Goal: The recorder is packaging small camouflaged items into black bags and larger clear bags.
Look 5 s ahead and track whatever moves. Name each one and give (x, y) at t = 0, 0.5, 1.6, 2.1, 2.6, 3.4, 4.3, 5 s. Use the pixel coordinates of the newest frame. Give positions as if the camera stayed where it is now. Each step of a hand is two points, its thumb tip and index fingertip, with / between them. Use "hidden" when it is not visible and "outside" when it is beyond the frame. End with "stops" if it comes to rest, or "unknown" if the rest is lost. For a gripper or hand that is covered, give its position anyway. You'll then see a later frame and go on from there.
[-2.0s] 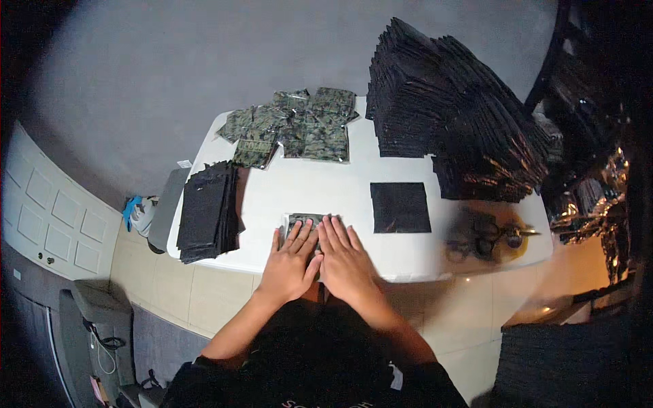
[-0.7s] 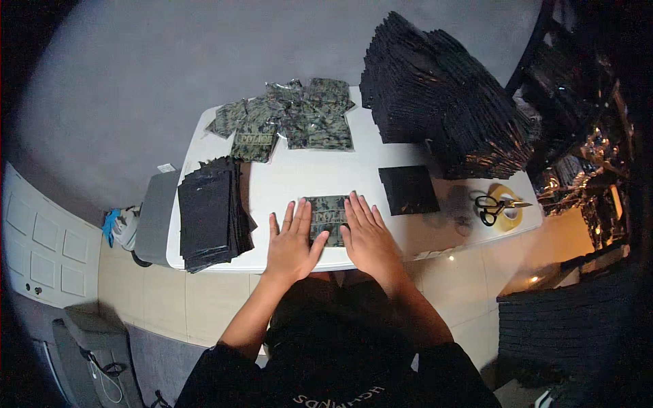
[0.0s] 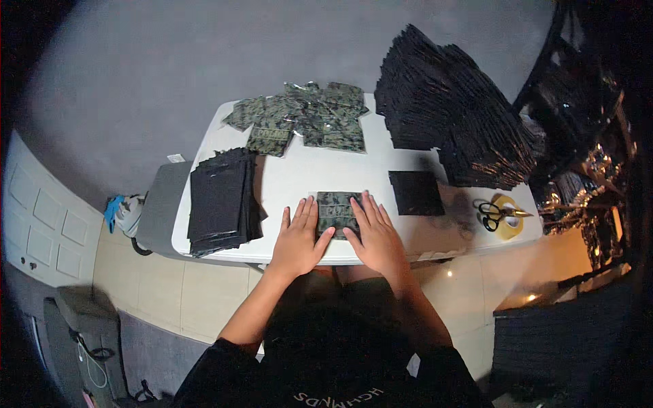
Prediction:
camouflage patch in clear sleeve: (338, 214) (295, 200) (287, 200) (287, 200) (287, 200) (298, 200) stops
black plastic mailer bag: (217, 203) (223, 203) (346, 217) (363, 209) (366, 208) (370, 209) (372, 211) (361, 205)
left hand: (330, 231)/(315, 202) (243, 231)/(235, 221) (295, 203)/(281, 181) (328, 185)/(317, 195) (338, 194)/(331, 197) (312, 196)/(312, 172) (335, 210)/(329, 209) (328, 205)/(326, 207)
right hand: (348, 230)/(356, 200) (302, 222)/(298, 197) (355, 214)/(359, 200) (383, 206)/(388, 191) (323, 224)/(345, 190) (341, 214)/(347, 213) (343, 217)/(351, 220) (370, 213)/(377, 217)

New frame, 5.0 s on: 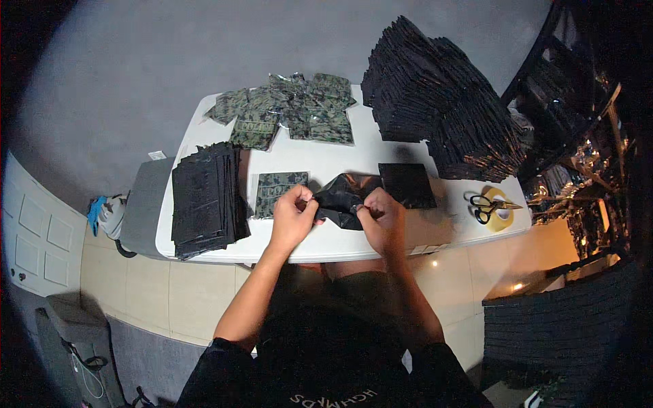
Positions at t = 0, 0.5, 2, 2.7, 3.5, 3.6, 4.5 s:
camouflage patch in clear sleeve: (280, 193) (283, 196) (310, 217) (307, 219) (314, 218) (309, 211) (318, 208)
black plastic mailer bag: (348, 199) (360, 200) (365, 201) (359, 198) (355, 196) (349, 190) (334, 186)
left hand: (315, 200)/(313, 202) (301, 196)/(299, 185) (307, 192)/(306, 184) (301, 211)/(291, 187) (303, 214)/(305, 200) (300, 207)/(301, 195) (306, 201)/(307, 207)
right hand: (359, 207)/(367, 211) (337, 204)/(345, 205) (335, 208)/(340, 212) (329, 217)/(336, 215) (331, 212)/(338, 211) (328, 211)/(335, 210) (327, 209)/(334, 206)

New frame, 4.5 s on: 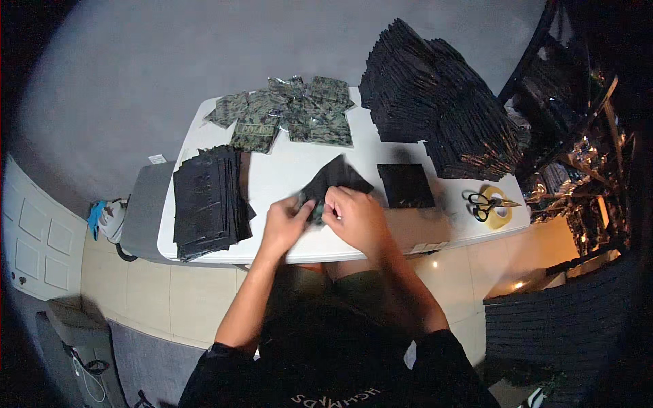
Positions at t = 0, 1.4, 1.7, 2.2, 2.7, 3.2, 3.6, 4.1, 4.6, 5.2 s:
black plastic mailer bag: (334, 187) (332, 191) (330, 191) (328, 186) (316, 189) (331, 207) (332, 196) (331, 216) stops
left hand: (306, 203)/(307, 208) (301, 190)/(306, 178) (310, 202)/(318, 183) (311, 203)/(315, 191) (276, 198)/(281, 183) (297, 200)/(296, 188) (296, 193)/(296, 181) (305, 196)/(309, 169) (340, 235)/(330, 196) (342, 235)/(329, 200)
right hand: (326, 210)/(334, 207) (350, 175)/(353, 179) (346, 171)/(345, 181) (352, 176)/(350, 163) (350, 186)/(353, 180) (359, 189)/(363, 181) (365, 188)/(372, 181) (349, 192)/(350, 170) (330, 227)/(338, 195) (330, 230)/(338, 198)

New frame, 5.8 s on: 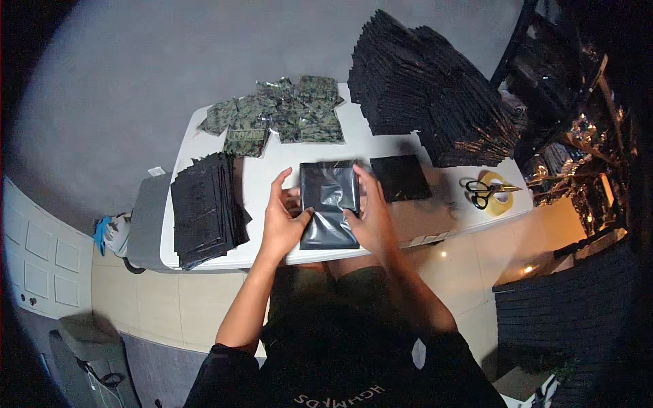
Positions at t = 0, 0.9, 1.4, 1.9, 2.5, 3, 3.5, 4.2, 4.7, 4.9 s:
black plastic mailer bag: (330, 205) (320, 192) (325, 191) (329, 214) (329, 216) (329, 216) (330, 217) (331, 206) (329, 200) (330, 200)
left hand: (308, 212)/(289, 169) (291, 192)/(290, 177) (288, 184)/(287, 169) (307, 235)/(306, 227) (340, 210)/(325, 180) (341, 217)/(326, 179) (322, 257)/(322, 214) (302, 185)/(298, 174) (311, 201)/(309, 177) (311, 201)/(309, 183)
right hand: (343, 211)/(352, 168) (350, 189)/(354, 179) (354, 167)/(359, 158) (355, 240)/(350, 226) (329, 205)/(334, 177) (328, 210)/(335, 178) (344, 256)/(339, 220) (354, 183)/(360, 173) (350, 203)/(347, 180) (349, 203)/(349, 186)

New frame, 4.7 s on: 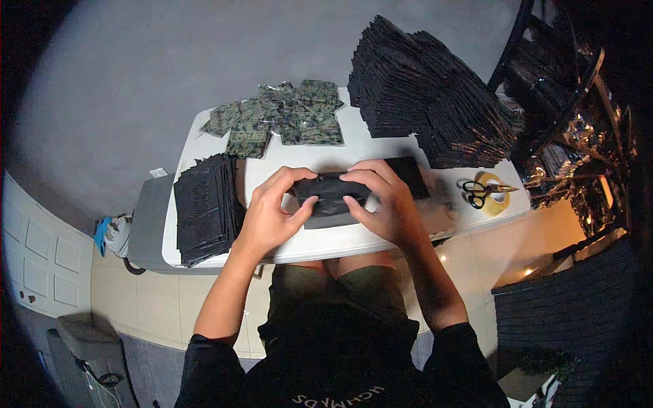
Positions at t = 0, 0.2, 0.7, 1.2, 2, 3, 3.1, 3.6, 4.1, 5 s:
left hand: (312, 199)/(311, 176) (312, 199)/(310, 182) (310, 188)/(303, 181) (298, 184)/(293, 175) (296, 167)/(298, 155) (339, 228)/(327, 190) (336, 230)/(324, 189) (350, 213)/(351, 201) (407, 241)/(405, 229) (358, 215)/(358, 194)
right hand: (350, 202)/(346, 179) (349, 202)/(349, 185) (356, 183)/(364, 176) (366, 180)/(372, 174) (353, 158)/(356, 147) (329, 222)/(337, 189) (329, 227)/(338, 191) (337, 209)/(343, 186) (324, 214)/(335, 189) (340, 219)/(342, 196)

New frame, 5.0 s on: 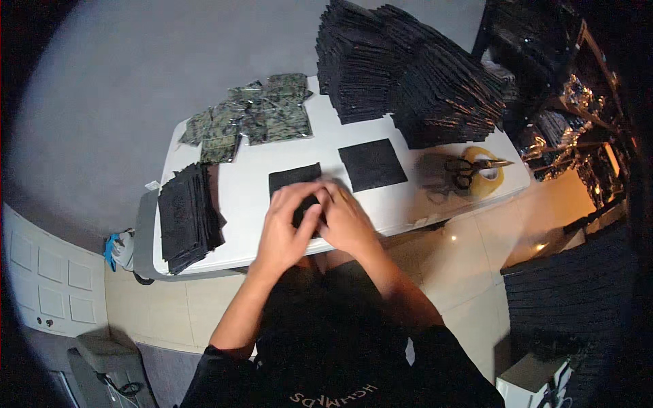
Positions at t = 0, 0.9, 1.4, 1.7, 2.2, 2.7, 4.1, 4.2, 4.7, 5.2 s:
black plastic mailer bag: (296, 199) (301, 202) (293, 198) (281, 199) (274, 202) (295, 201) (284, 190) stops
left hand: (320, 210)/(318, 187) (292, 206)/(270, 171) (267, 188)/(239, 146) (258, 198)/(229, 152) (263, 200)/(257, 146) (262, 180)/(250, 133) (270, 197)/(238, 149) (271, 195)/(239, 149) (264, 192)/(234, 145) (275, 184)/(275, 140)
right hand: (312, 214)/(312, 190) (315, 206)/(322, 173) (316, 187)/(311, 139) (310, 191)/(297, 168) (303, 201)/(302, 188) (309, 186)/(303, 172) (305, 204)/(289, 177) (305, 204)/(291, 182) (308, 186)/(306, 175) (305, 176)/(300, 167)

